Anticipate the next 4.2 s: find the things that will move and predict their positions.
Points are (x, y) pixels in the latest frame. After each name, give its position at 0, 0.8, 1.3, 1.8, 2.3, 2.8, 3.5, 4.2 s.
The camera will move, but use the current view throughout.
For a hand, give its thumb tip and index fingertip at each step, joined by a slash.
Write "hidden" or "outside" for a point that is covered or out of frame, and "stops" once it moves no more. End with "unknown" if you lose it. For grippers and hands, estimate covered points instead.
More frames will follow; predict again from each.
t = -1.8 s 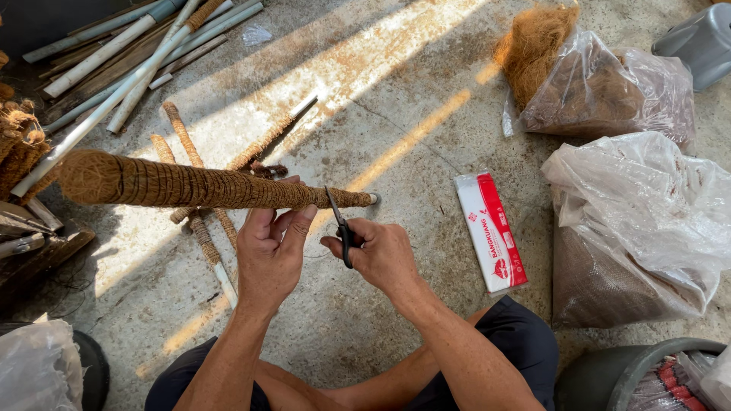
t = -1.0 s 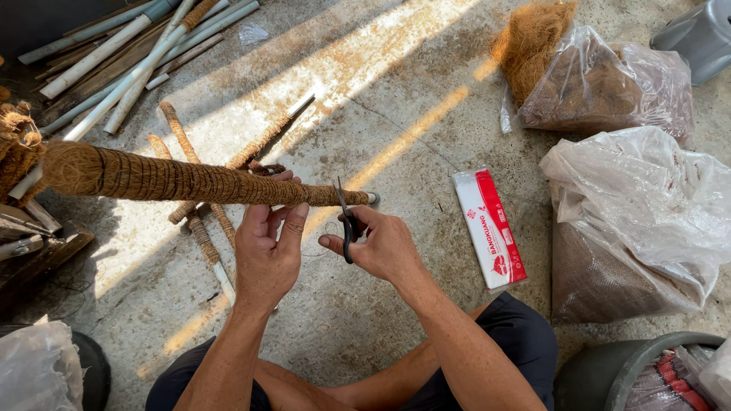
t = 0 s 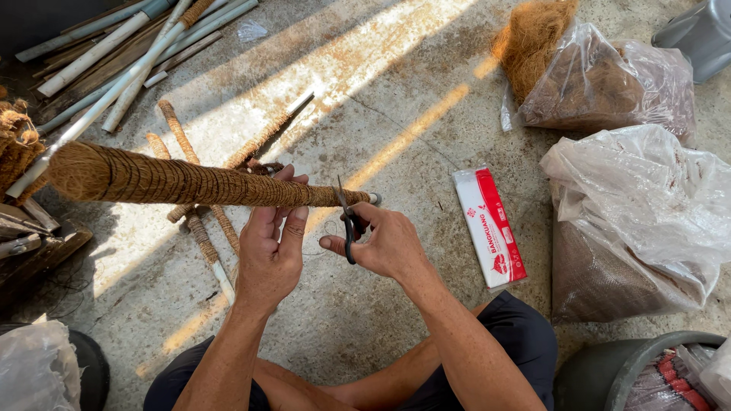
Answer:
coir-wrapped plant pole: (268, 192) (267, 192) (263, 193) (268, 206) (267, 203) (262, 204) (259, 209) (259, 213)
black-handled scissors: (347, 218) (347, 214) (341, 221) (334, 225) (336, 223) stops
left hand: (304, 211)/(294, 176) (302, 210)/(294, 179) (306, 206)/(289, 181) (317, 214)/(302, 192) (311, 211)/(296, 192) (305, 209)/(290, 195) (301, 206)/(284, 197) (302, 206)/(280, 199)
right hand: (322, 248)/(351, 235) (325, 241)/(352, 241) (313, 251)/(340, 232) (314, 246)/(340, 245) (310, 253)/(342, 245) (311, 249)/(343, 245) (304, 253)/(336, 245) (309, 247)/(339, 244)

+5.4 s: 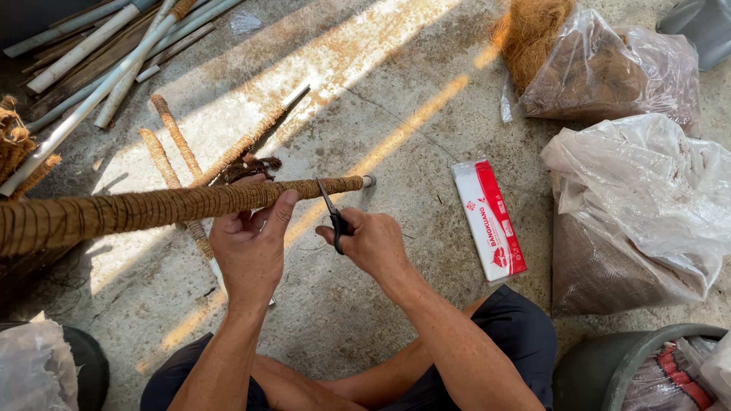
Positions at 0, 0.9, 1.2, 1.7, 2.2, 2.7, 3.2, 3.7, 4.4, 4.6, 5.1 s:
coir-wrapped plant pole: (251, 195) (248, 188) (247, 189) (246, 187) (245, 184) (248, 181) (247, 182) (250, 186) (256, 193) stops
black-handled scissors: (336, 217) (354, 203) (359, 199) (357, 202) (355, 207) (348, 207) (346, 206) (340, 212) (334, 217) (337, 217) (340, 211)
left hand: (290, 198)/(270, 182) (285, 193)/(264, 169) (284, 194)/(264, 171) (285, 195)/(254, 164) (281, 194)/(253, 166) (278, 196)/(251, 159) (280, 197)/(249, 158) (278, 198)/(256, 168) (284, 209)/(262, 162) (288, 206)/(254, 158) (289, 203)/(253, 160)
right hand: (317, 235)/(344, 238) (336, 225)/(362, 230) (341, 220)/(363, 227) (340, 224)/(364, 230) (337, 229)/(361, 233) (328, 230)/(354, 233) (328, 230)/(355, 234) (321, 236)/(346, 233) (313, 245)/(343, 238) (318, 238)/(346, 239) (319, 234)/(339, 227)

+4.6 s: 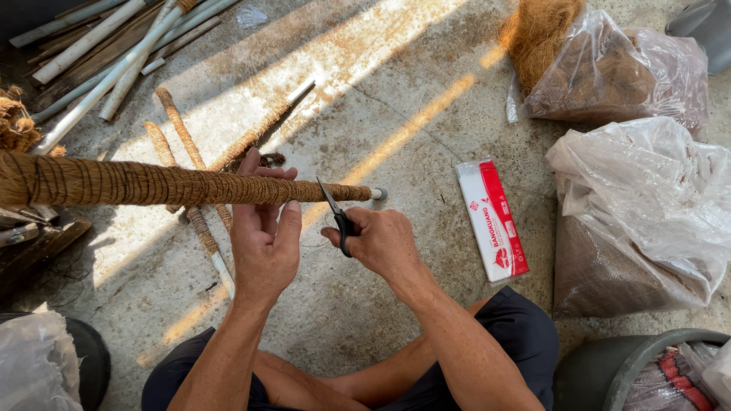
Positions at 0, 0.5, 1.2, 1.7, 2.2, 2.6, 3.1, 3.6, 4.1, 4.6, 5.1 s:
coir-wrapped plant pole: (263, 191) (262, 187) (257, 233) (266, 236) (260, 226) (251, 201) (313, 212) (327, 216) stops
black-handled scissors: (340, 217) (344, 211) (320, 220) (320, 239) (340, 227) (400, 216) (365, 221) (358, 221) (360, 225) (353, 227) (353, 225)
left hand: (293, 205)/(258, 156) (294, 202)/(258, 159) (326, 226)/(313, 202) (322, 226)/(325, 211) (318, 228)/(307, 200) (278, 201)/(272, 188) (328, 218)/(328, 195) (333, 224)/(330, 198) (329, 221)/(322, 193) stops
right hand: (322, 237)/(350, 239) (323, 233)/(343, 226) (322, 240)/(331, 218) (323, 264)/(336, 246) (336, 262)/(348, 227) (391, 243)/(392, 223) (359, 246)/(361, 227) (349, 251)/(351, 231) (353, 250)/(351, 229) (349, 254)/(348, 230) (347, 255)/(347, 230)

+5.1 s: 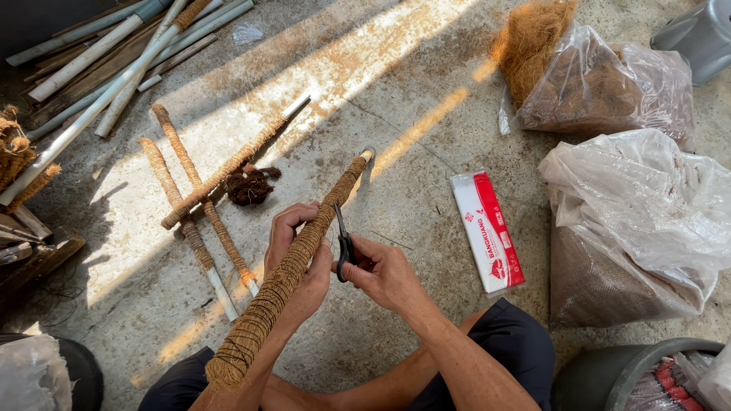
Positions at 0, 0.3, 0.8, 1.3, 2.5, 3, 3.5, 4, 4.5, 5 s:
right hand: (338, 269)/(338, 244) (342, 267)/(341, 238) (341, 271)/(340, 243) (336, 279)/(340, 262) (337, 274)/(340, 256) (339, 275)/(339, 249) (337, 275)/(344, 268) (340, 278)/(339, 254) (341, 275)/(338, 249) (339, 275)/(339, 257)

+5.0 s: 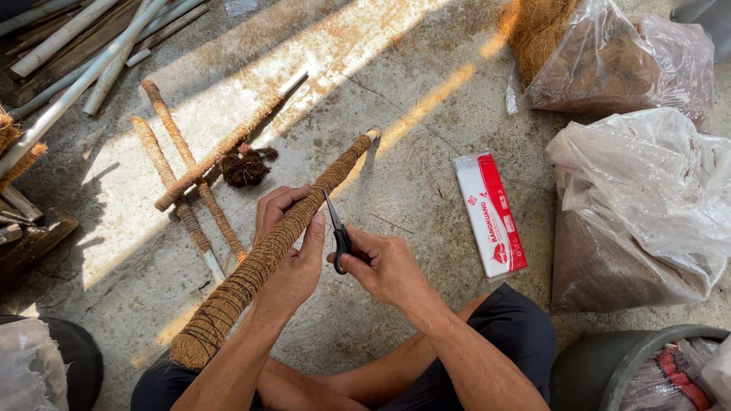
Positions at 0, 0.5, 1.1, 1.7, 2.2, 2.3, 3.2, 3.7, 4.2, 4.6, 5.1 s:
left hand: (321, 216)/(310, 193) (321, 221)/(310, 194) (313, 222)/(304, 198) (318, 223)/(298, 196) (312, 223)/(290, 193) (312, 223)/(288, 191) (314, 220)/(289, 190) (315, 219)/(289, 189) (318, 218)/(293, 191) stops
right hand: (337, 261)/(337, 243) (341, 259)/(339, 242) (338, 260)/(336, 241) (342, 256)/(347, 241) (346, 257)/(344, 244) (341, 259)/(345, 246) (337, 258)/(341, 234) (339, 256)/(337, 227) (340, 258)/(338, 229) (330, 261)/(337, 244) (330, 266)/(334, 238)

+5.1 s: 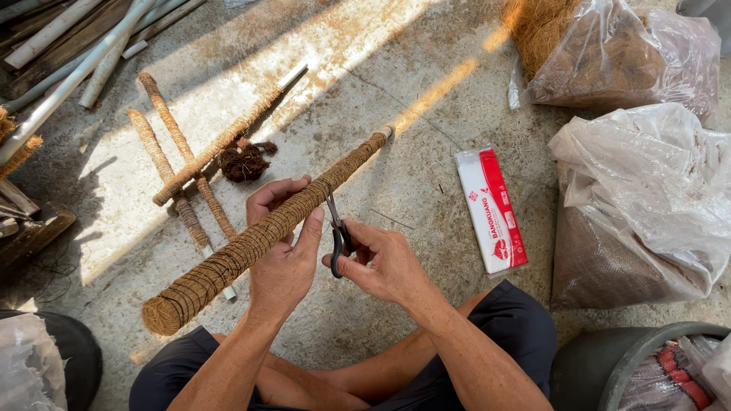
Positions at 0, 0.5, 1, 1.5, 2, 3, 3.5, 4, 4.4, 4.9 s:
left hand: (320, 214)/(298, 187) (318, 216)/(296, 186) (312, 218)/(294, 187) (310, 219)/(291, 187) (312, 218)/(292, 185) (311, 218)/(296, 188) (304, 213)/(284, 182) (306, 222)/(293, 184) stops
right hand: (330, 262)/(335, 234) (332, 261)/(338, 227) (334, 265)/(342, 224) (338, 266)/(345, 223) (340, 259)/(341, 224) (334, 263)/(344, 223) (335, 265)/(339, 227) stops

